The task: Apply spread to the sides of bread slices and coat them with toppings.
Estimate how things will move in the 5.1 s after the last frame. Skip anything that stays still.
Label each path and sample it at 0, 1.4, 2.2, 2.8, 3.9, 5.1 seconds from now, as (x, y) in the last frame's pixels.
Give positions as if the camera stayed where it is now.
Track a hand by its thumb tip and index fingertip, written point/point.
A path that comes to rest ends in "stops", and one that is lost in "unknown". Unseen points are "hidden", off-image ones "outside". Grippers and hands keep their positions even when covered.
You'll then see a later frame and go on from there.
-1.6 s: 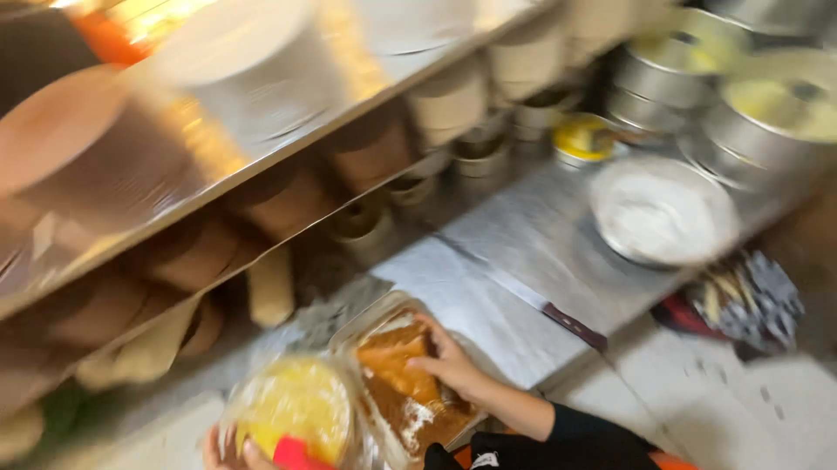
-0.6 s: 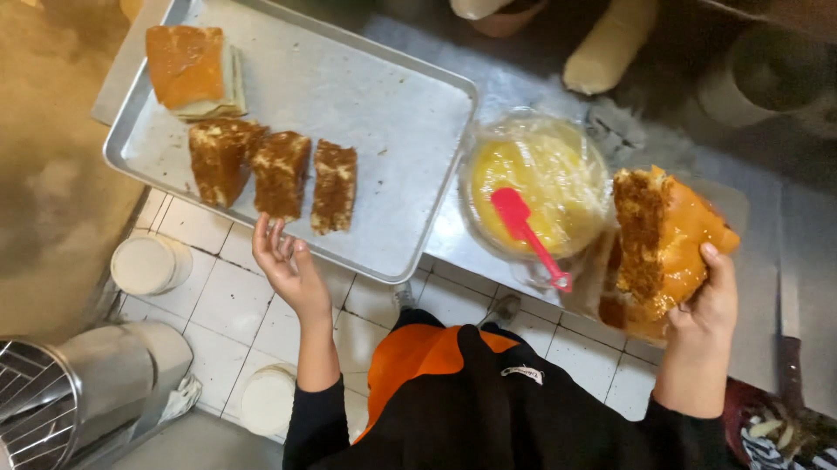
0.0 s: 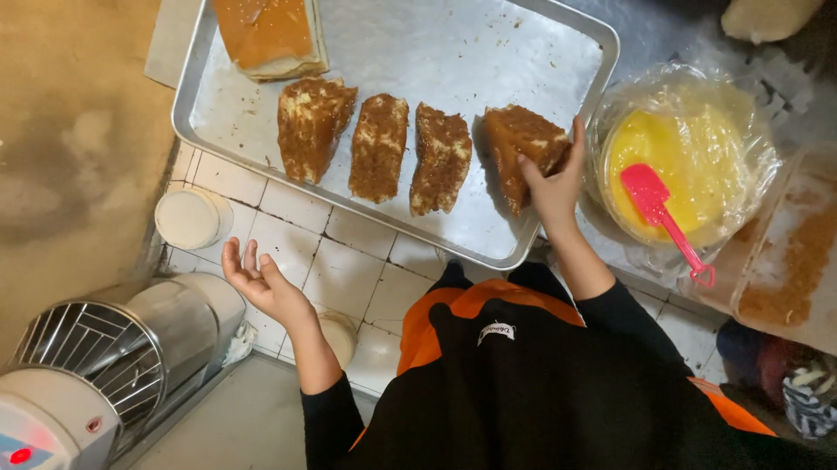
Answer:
floss-coated bread slice: (523, 150) (514, 167) stops
triangular sesame bread sandwich slice: (288, 39) (302, 15) (350, 31) (367, 14) (541, 151) (536, 182)
red spatula: (663, 219) (663, 219) (656, 219) (652, 223) (632, 215) (616, 222)
left hand: (262, 257)/(223, 247) (311, 27)/(286, 10) outside (388, 35)/outside (488, 139)/(524, 126) (493, 176)/(511, 167)
right hand: (522, 155)/(587, 111) (589, 209)/(610, 185) (617, 214)/(634, 190) (639, 237)/(651, 216) (647, 267)/(657, 251) (628, 260)/(620, 237)

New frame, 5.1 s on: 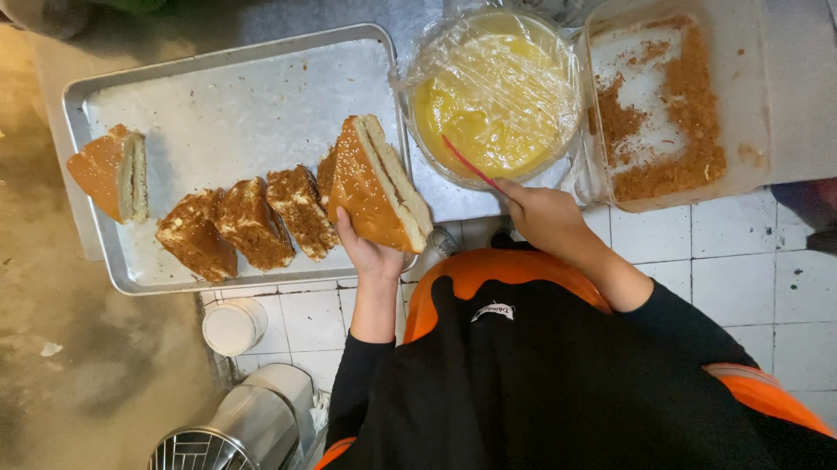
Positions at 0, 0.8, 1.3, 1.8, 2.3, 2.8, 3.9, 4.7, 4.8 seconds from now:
triangular sesame bread sandwich slice: (377, 185) (437, 145) (441, 133) (437, 136) (439, 135) (423, 128) (412, 111) (412, 99) (413, 96)
red spatula: (481, 175) (514, 120) (502, 160) (486, 179) (487, 173) (492, 178) (468, 184) (486, 180) (482, 171)
left hand: (334, 203)/(363, 180) (398, 135)/(440, 132) (401, 126)/(453, 130) (401, 123)/(453, 128) (405, 124)/(454, 131) (383, 118)/(435, 118) (377, 104)/(429, 103) (375, 101)/(427, 100) (373, 97)/(430, 95)
right hand: (511, 203)/(497, 185) (549, 174)/(542, 146) (553, 194)/(537, 175) (545, 198)/(525, 185) (544, 193)/(526, 178) (549, 198)/(529, 181) (528, 206)/(503, 191) (544, 204)/(524, 187) (542, 199)/(522, 182)

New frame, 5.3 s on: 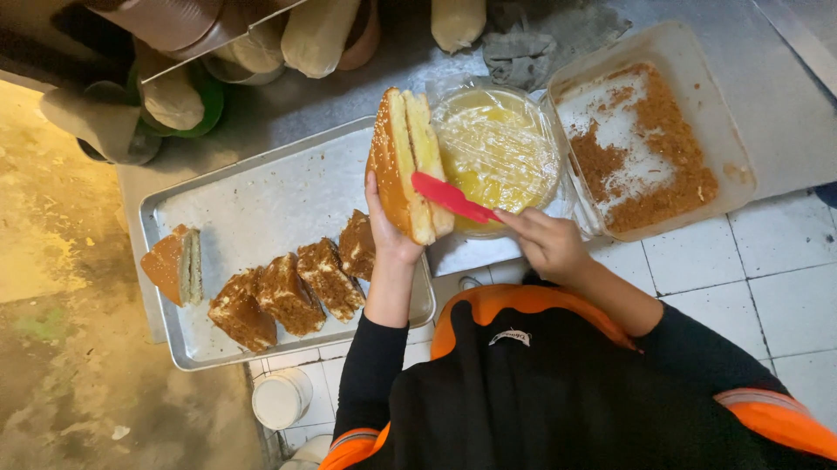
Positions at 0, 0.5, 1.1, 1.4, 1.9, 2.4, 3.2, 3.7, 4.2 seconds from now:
triangular sesame bread sandwich slice: (407, 164) (405, 172) (402, 172) (408, 177) (397, 177) (401, 176) (384, 246) (404, 235) (416, 224)
red spatula: (464, 205) (457, 188) (491, 196) (504, 168) (468, 255) (456, 251) (469, 217) (472, 206) (443, 247)
left hand: (369, 170)/(414, 158) (365, 180)/(409, 164) (358, 184)/(405, 162) (367, 185)/(409, 169) (357, 185)/(401, 169) (363, 183)/(409, 169) (397, 265)/(349, 245) (417, 257)/(377, 232) (422, 249)/(389, 220)
right hand: (520, 229)/(498, 214) (512, 223)/(493, 204) (544, 223)/(525, 208) (560, 198)/(541, 182) (524, 255)/(500, 246) (514, 258)/(492, 247) (500, 239)/(484, 222) (519, 234)/(503, 215) (508, 269)/(482, 250)

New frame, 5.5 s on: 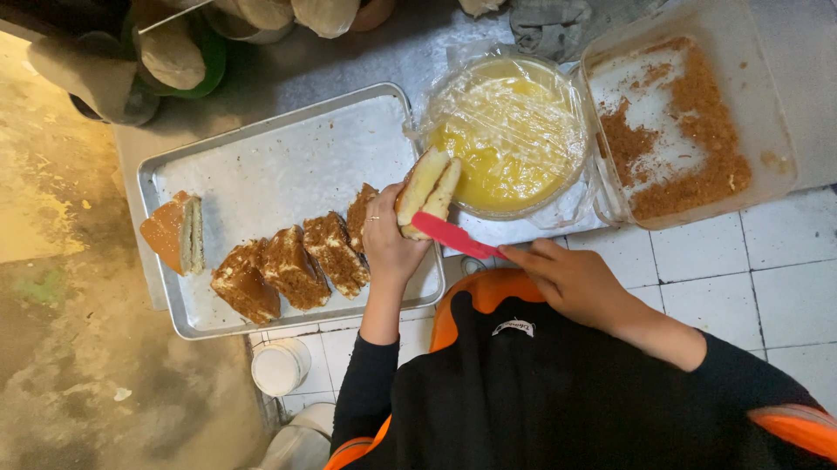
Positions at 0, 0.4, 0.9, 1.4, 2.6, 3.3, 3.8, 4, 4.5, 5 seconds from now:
triangular sesame bread sandwich slice: (426, 192) (424, 190) (414, 185) (421, 188) (414, 209) (421, 192) (382, 179) (373, 174) (371, 157) (400, 177)
red spatula: (464, 242) (467, 235) (479, 217) (475, 190) (481, 213) (512, 165) (489, 199) (488, 202) (511, 211) (540, 199)
left hand: (434, 216)/(401, 189) (433, 212)/(399, 187) (431, 208)/(384, 178) (431, 212)/(397, 184) (424, 232)/(387, 197) (381, 193)/(419, 186) (348, 198)/(384, 185) (342, 194)/(376, 180) (353, 184)/(360, 162) (366, 204)/(373, 181)
right hand: (534, 269)/(503, 252) (535, 266)/(504, 248) (524, 251)/(504, 229) (535, 220)/(506, 200) (543, 232)/(520, 220) (544, 213)/(537, 196) (523, 222)/(517, 220) (519, 229)/(507, 214) (552, 245)/(533, 227) (561, 240)/(534, 228)

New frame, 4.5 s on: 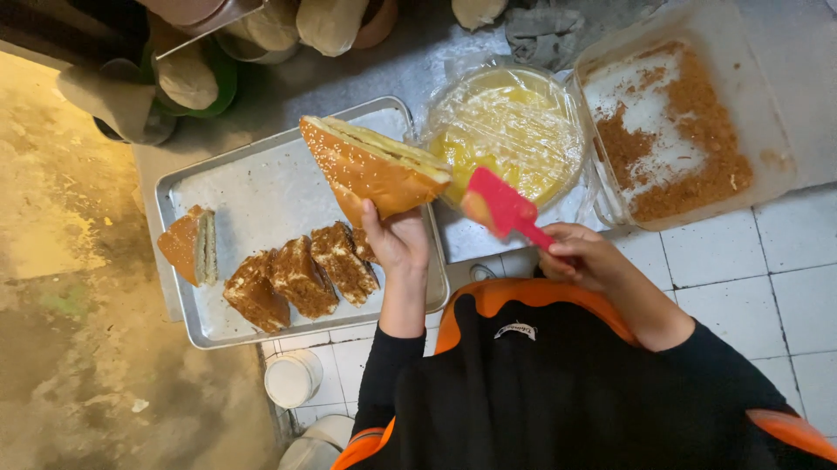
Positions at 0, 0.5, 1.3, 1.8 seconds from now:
triangular sesame bread sandwich slice: (374, 166) (403, 185) (447, 225) (443, 229)
red spatula: (513, 215) (540, 202) (556, 153) (555, 150)
left hand: (357, 192)/(364, 172) (370, 211)/(377, 189) (407, 243)/(432, 218) (404, 240)/(436, 215)
right hand: (554, 248)/(535, 231) (562, 242)/(535, 231) (579, 208)/(565, 187) (575, 203)/(565, 179)

